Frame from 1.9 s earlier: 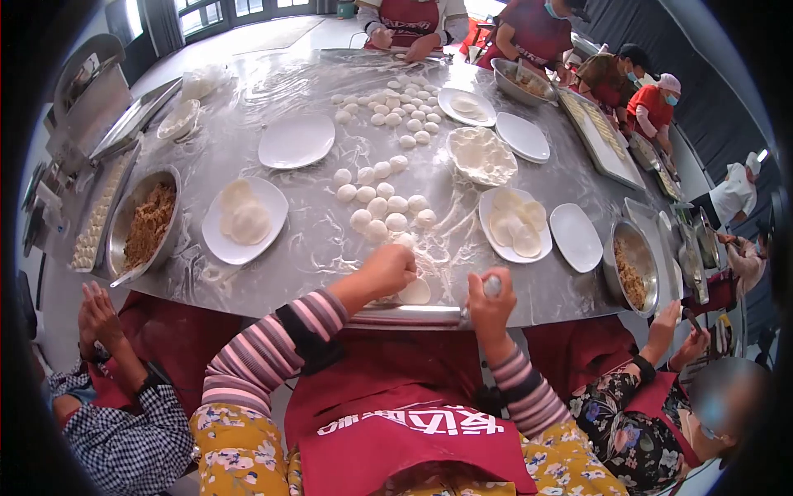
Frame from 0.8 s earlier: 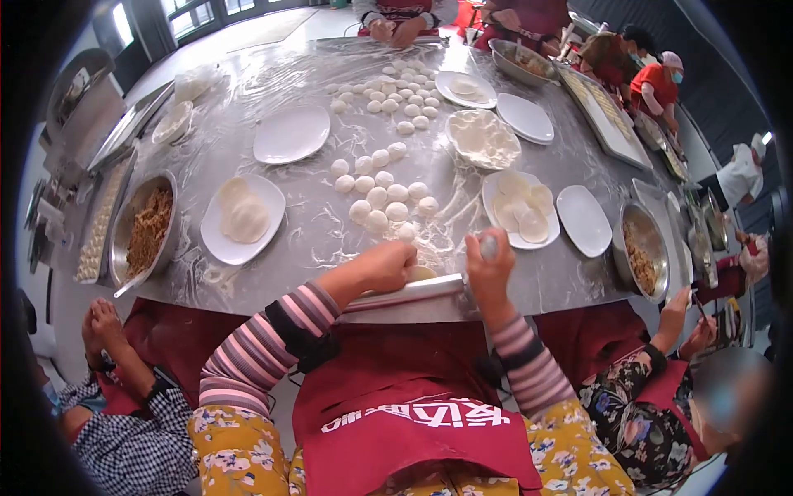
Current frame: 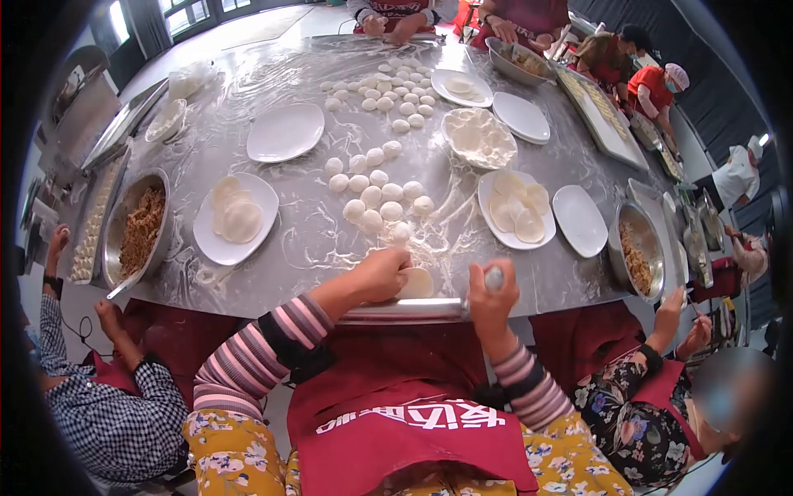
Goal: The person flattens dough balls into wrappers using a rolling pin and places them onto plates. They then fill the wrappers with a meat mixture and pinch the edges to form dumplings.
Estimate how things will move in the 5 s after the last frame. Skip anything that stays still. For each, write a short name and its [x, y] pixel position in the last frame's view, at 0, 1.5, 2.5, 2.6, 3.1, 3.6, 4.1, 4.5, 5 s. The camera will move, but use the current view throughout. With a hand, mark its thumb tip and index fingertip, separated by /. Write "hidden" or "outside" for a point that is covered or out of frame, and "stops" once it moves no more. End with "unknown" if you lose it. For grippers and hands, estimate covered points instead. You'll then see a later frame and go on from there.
metal rolling pin with handle: [409, 310] [433, 307] [409, 290] [411, 294] [409, 279] [407, 296] [407, 310] stops
white dough piece: [415, 284] [477, 236] [506, 207] stops
white dough piece: [423, 206] hidden [411, 271] [415, 278] [423, 254] [414, 275] stops
left hand: [407, 275]/[403, 274] [482, 218]/[477, 215] [402, 265]/[404, 260] [407, 264]/[408, 261] [413, 258]/[408, 254] [406, 268]/[405, 264] [404, 268]/[400, 266] stops
right hand: [472, 265]/[485, 267] [471, 277]/[488, 278] [465, 235]/[477, 238] [465, 236]/[479, 238] [455, 220]/[468, 218] [469, 247]/[482, 246] [473, 260]/[487, 261] [473, 267]/[486, 268] [472, 278]/[485, 279]

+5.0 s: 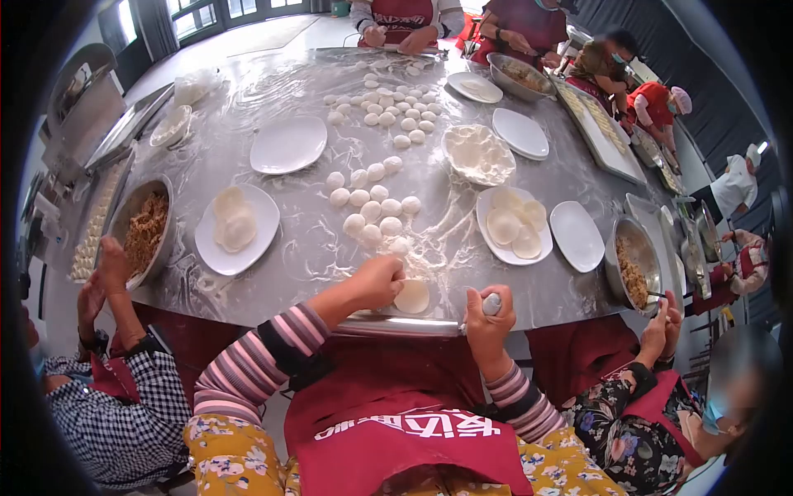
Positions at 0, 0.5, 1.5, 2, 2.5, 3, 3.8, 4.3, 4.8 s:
metal rolling pin with handle: [404, 326] [403, 328] [417, 324] [404, 322] [420, 316] [456, 330] [442, 320] [447, 330] [405, 321]
white dough piece: [411, 295] [409, 299] [518, 221] stops
white dough piece: [398, 246] [398, 246] [399, 244] [394, 289] hidden hidden hidden [416, 300] [415, 290]
left hand: [401, 285]/[398, 283] [404, 284]/[403, 282] [406, 254]/[401, 236] [401, 285]/[399, 276] [401, 286]/[394, 285] [399, 284]/[394, 284] [400, 290]/[399, 289] [403, 288]/[393, 288] [402, 287]/[400, 282]
right hand: [469, 294]/[482, 295] [468, 296]/[481, 295] [469, 290]/[485, 291] [459, 283]/[474, 282] [459, 270]/[475, 268] [466, 282]/[483, 273] [451, 275]/[467, 268] [459, 285]/[478, 279] [469, 283]/[482, 283]

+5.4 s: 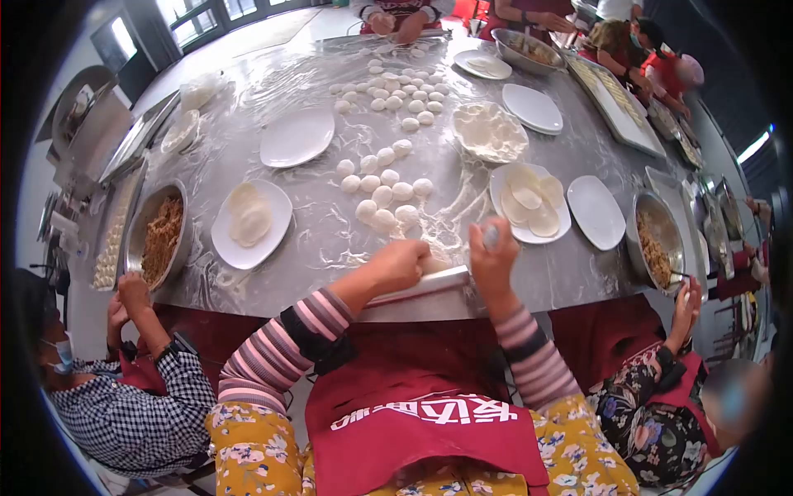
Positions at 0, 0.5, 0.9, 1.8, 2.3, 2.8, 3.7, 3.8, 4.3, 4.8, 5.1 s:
metal rolling pin with handle: [420, 285] [419, 287] [430, 306] [412, 307] [425, 298] [423, 291] [418, 282] [418, 279] [420, 284] [418, 301] [422, 276]
white dough piece: [432, 264] [428, 269] [452, 263] hidden hidden hidden hidden hidden hidden hidden hidden
white dough piece: [406, 215] [406, 215] [406, 215] [419, 256] [419, 262] [430, 256] [432, 260] [433, 257] [436, 262] [433, 275] [441, 256]
left hand: [424, 266]/[423, 263] [420, 268]/[421, 266] [460, 246]/[457, 242] [415, 268]/[413, 266] [411, 276]/[414, 274] [420, 271]/[419, 270] [424, 268]/[421, 265] [425, 263]/[422, 261] [426, 260]/[424, 259] [423, 262]/[421, 261] [430, 258]/[427, 256]
right hand: [473, 225]/[486, 227] [473, 230]/[487, 233] [481, 275]/[498, 276] [485, 265]/[494, 269] [490, 253]/[498, 257] [482, 241]/[491, 242] [471, 219]/[484, 219] [467, 220]/[481, 218] [472, 225]/[485, 226] [481, 253]/[493, 256] [465, 213]/[478, 216]

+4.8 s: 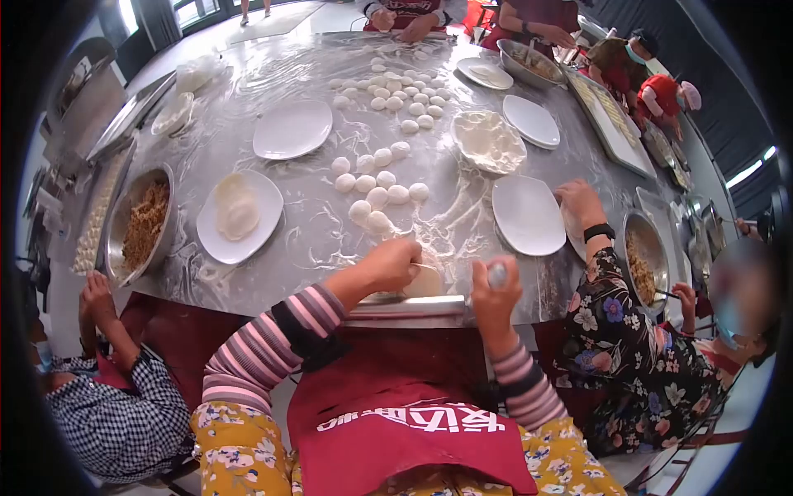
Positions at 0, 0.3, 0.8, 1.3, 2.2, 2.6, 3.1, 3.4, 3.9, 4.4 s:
metal rolling pin with handle: [410, 306] [416, 281] [413, 277] [418, 314] [425, 296] [419, 291] [429, 300] [428, 291] [426, 291] [419, 298]
white dough piece: [424, 280] [433, 262] [424, 252] [491, 211] [505, 197] stops
white dough piece: [419, 192] [419, 192] [419, 192] [419, 218] [420, 271] [419, 264] [421, 273] [415, 265] [421, 262] [418, 269]
left hand: [415, 267]/[413, 265] [424, 263]/[420, 261] [414, 263]/[410, 262] [471, 192]/[460, 183] [419, 273]/[417, 267] [420, 270]/[413, 266] stops
right hand: [476, 262]/[488, 266] [464, 221]/[477, 224] [461, 217]/[477, 216] [478, 279]/[495, 281] [472, 242]/[487, 242] [466, 230]/[484, 227] [475, 243]/[492, 242] [469, 229]/[486, 229] [471, 228]/[488, 224] [471, 240]/[489, 237]

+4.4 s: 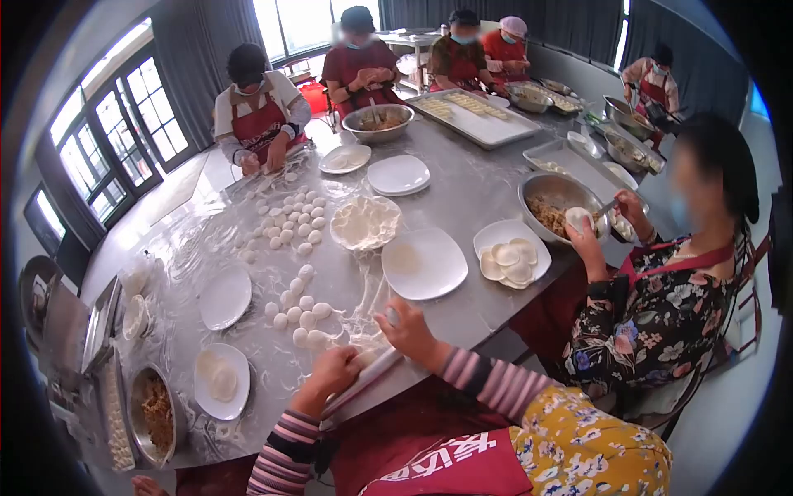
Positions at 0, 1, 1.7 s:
right hand: [377, 317]/[388, 307] [391, 335]/[401, 324] [368, 313]/[377, 309]

